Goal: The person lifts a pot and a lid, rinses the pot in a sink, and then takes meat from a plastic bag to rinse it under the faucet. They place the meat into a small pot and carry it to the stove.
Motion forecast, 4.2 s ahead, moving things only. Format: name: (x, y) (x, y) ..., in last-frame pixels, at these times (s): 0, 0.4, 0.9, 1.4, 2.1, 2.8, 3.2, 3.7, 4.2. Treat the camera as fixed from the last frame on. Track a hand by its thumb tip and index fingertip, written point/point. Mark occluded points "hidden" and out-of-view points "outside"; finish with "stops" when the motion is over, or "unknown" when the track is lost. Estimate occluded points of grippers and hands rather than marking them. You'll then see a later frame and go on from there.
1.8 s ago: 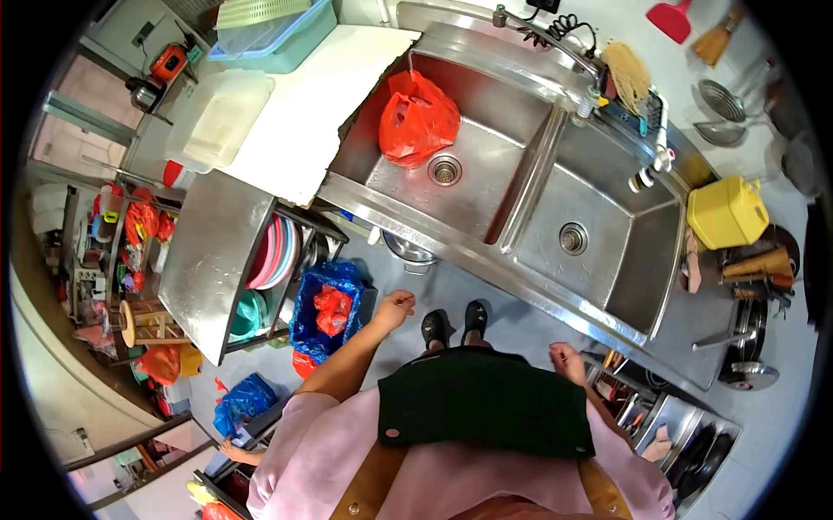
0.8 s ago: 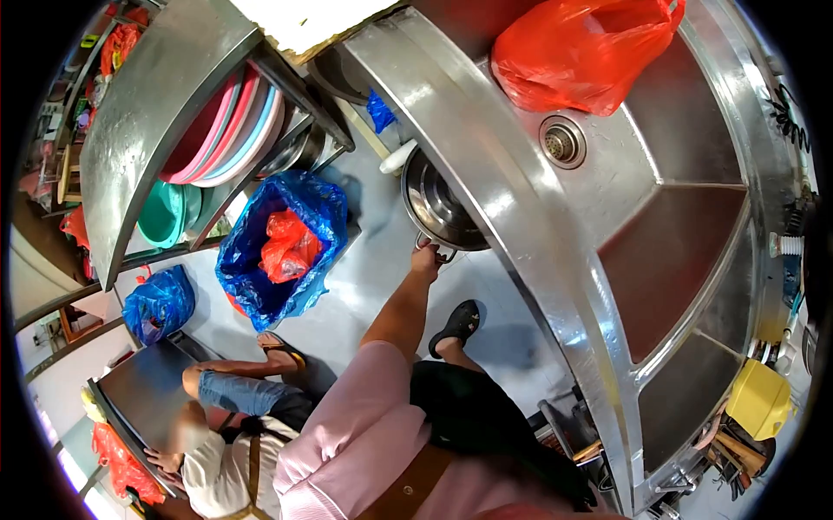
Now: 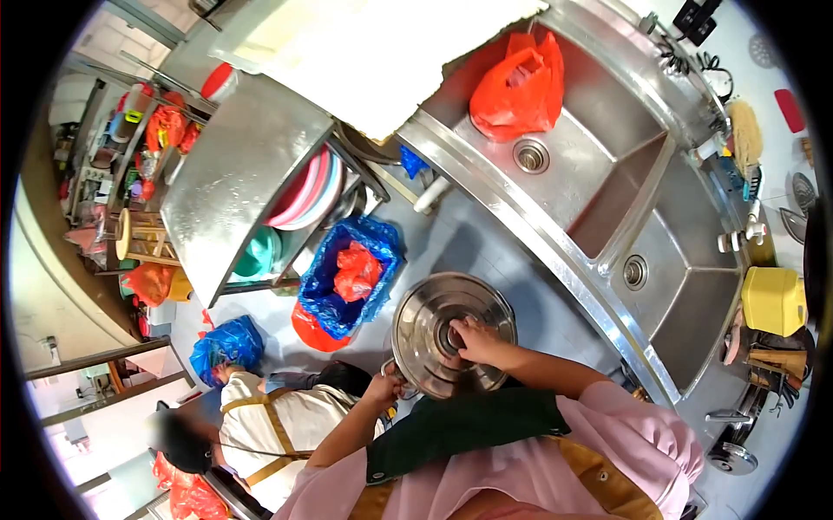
large steel stockpot: (449, 343) (422, 378) (358, 342) (323, 371) (627, 415) (727, 281) (781, 302) (783, 291) (790, 275)
round steel pot lid: (453, 334) (383, 332) (385, 81) (366, 57) stops
left hand: (401, 378)/(404, 364) (369, 409)/(371, 392) (354, 409)/(353, 394) (327, 432)/(321, 406) unknown
right hand: (462, 351)/(453, 323) (396, 356)/(379, 324) (369, 88)/(381, 83) (399, 234)/(397, 215) (705, 313)/(680, 302) (719, 269)/(720, 257) (762, 238)/(763, 235) (724, 296)/(724, 284) (681, 300)/(672, 289)

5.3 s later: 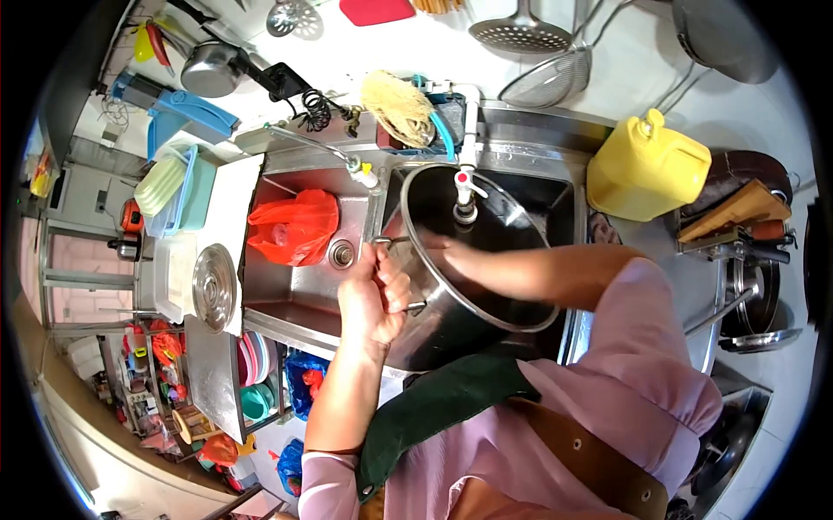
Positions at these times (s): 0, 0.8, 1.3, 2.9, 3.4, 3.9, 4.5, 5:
large steel stockpot: (458, 273) (365, 285) (364, 294) (673, 269) (672, 293) stops
left hand: (365, 246)/(381, 255) (489, 224)/(488, 236) (423, 257)/(435, 276) (521, 368)/(529, 354) (338, 259)/(339, 270) (475, 352)/(466, 357) (579, 415)/(575, 410) (627, 363)/(615, 349)
right hand: (410, 285)/(402, 269) (432, 313)/(429, 308) (431, 324)/(426, 321) (760, 266)/(762, 256) (496, 397)/(493, 384) outside outside outside

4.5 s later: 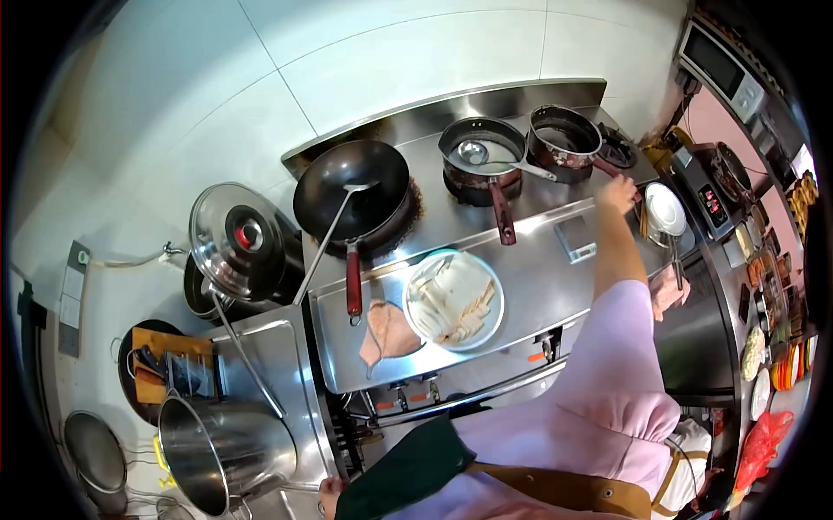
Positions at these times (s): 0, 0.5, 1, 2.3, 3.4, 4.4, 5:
black saucepan with red handle: (564, 143) (564, 139) (539, 98) (313, 468) (310, 476) stops
left hand: (335, 478)/(335, 479) (255, 488)/(264, 484) (232, 500)/(237, 494) (278, 508)/(285, 509) (309, 508)/(307, 513) outside outside
right hand: (609, 186)/(621, 177) (586, 199)/(591, 200) (597, 226)/(606, 215) (345, 410)/(331, 404) (307, 416)/(290, 411) outside outside

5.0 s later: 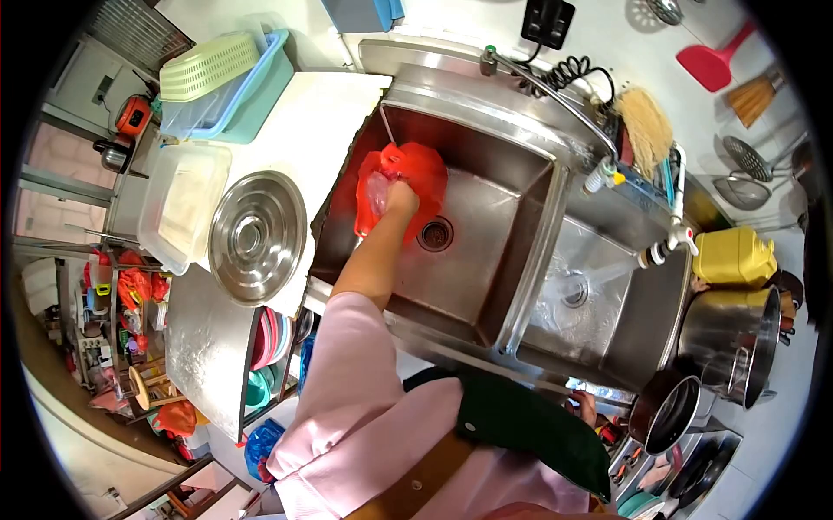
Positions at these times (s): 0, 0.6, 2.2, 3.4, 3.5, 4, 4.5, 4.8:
red plastic bag: (401, 188) (397, 185) (377, 201) stops
teal plastic basin: (258, 387) (258, 387) hidden (287, 419) (286, 398) (381, 222) (332, 146) (308, 107)
clear bag of dark red meat: (377, 195) (377, 196) (470, 286) (461, 282) (459, 280) (361, 241) (331, 154) (307, 110)
left hand: (412, 191)/(407, 190) (414, 179)/(409, 177) (270, 391)/(272, 392) (285, 451)/(286, 448) (281, 440)/(282, 432) (347, 293)/(347, 275) (299, 188)/(299, 183) (288, 133)/(288, 134)
right hand: (567, 403)/(571, 396) (563, 399)/(569, 394) (458, 281)/(468, 278) (466, 274)/(470, 273) (470, 269)/(472, 263) (348, 212)/(365, 206) (366, 140)/(360, 116) (462, 206)/(464, 191)

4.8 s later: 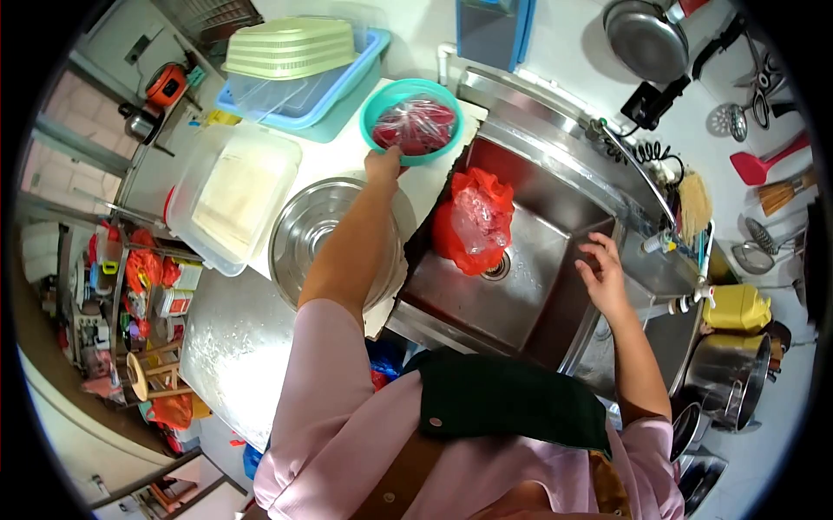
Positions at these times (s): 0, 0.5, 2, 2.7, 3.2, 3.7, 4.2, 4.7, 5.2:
clear plastic bag for pink meat: (479, 216) (476, 222) (577, 224) (656, 343) (635, 391) (641, 363) (660, 369) (675, 335) (650, 330)
pink raw meat pieces: hidden (465, 238) (549, 238) (636, 349) (604, 382) (591, 366) stops
left hand: (397, 147)/(393, 148) (458, 269)/(459, 264) (650, 173)/(643, 165) (699, 311)/(692, 312) (640, 387)/(651, 375) (684, 358)/(678, 357) (670, 382)/(675, 359) (693, 354)/(691, 351) (666, 351)/(664, 339)
right hand: (581, 262)/(584, 250) (488, 255)/(489, 235) (717, 206)/(701, 198) (685, 363)/(681, 358) (674, 369)/(670, 371) (641, 377)/(641, 370) (681, 381)/(689, 365) (642, 358)/(623, 354) (635, 369)/(636, 367)

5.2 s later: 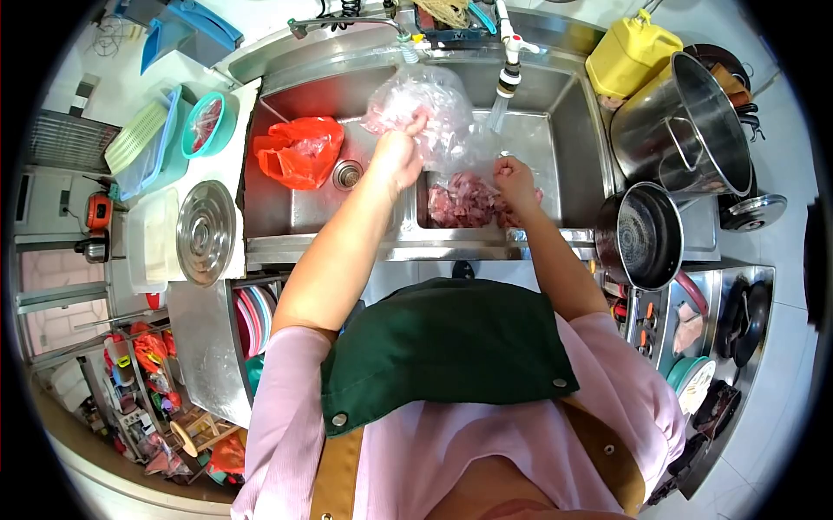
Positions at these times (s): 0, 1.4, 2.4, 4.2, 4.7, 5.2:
clear plastic bag for pink meat: (427, 117) (301, 346) hidden hidden hidden hidden
pink raw meat pieces: (466, 201) (466, 201) (479, 208) (485, 195) stops
left hand: (425, 115)/(430, 109) (304, 352)/(279, 356) (450, 218)/(446, 216) (655, 72)/(659, 61) (473, 108)/(483, 110) (470, 114)/(481, 115)
right hand: (494, 175)/(494, 172) (519, 205)/(518, 202) (546, 211)/(548, 205) (485, 189)/(475, 185) (477, 120)/(474, 111) (504, 116)/(500, 112)

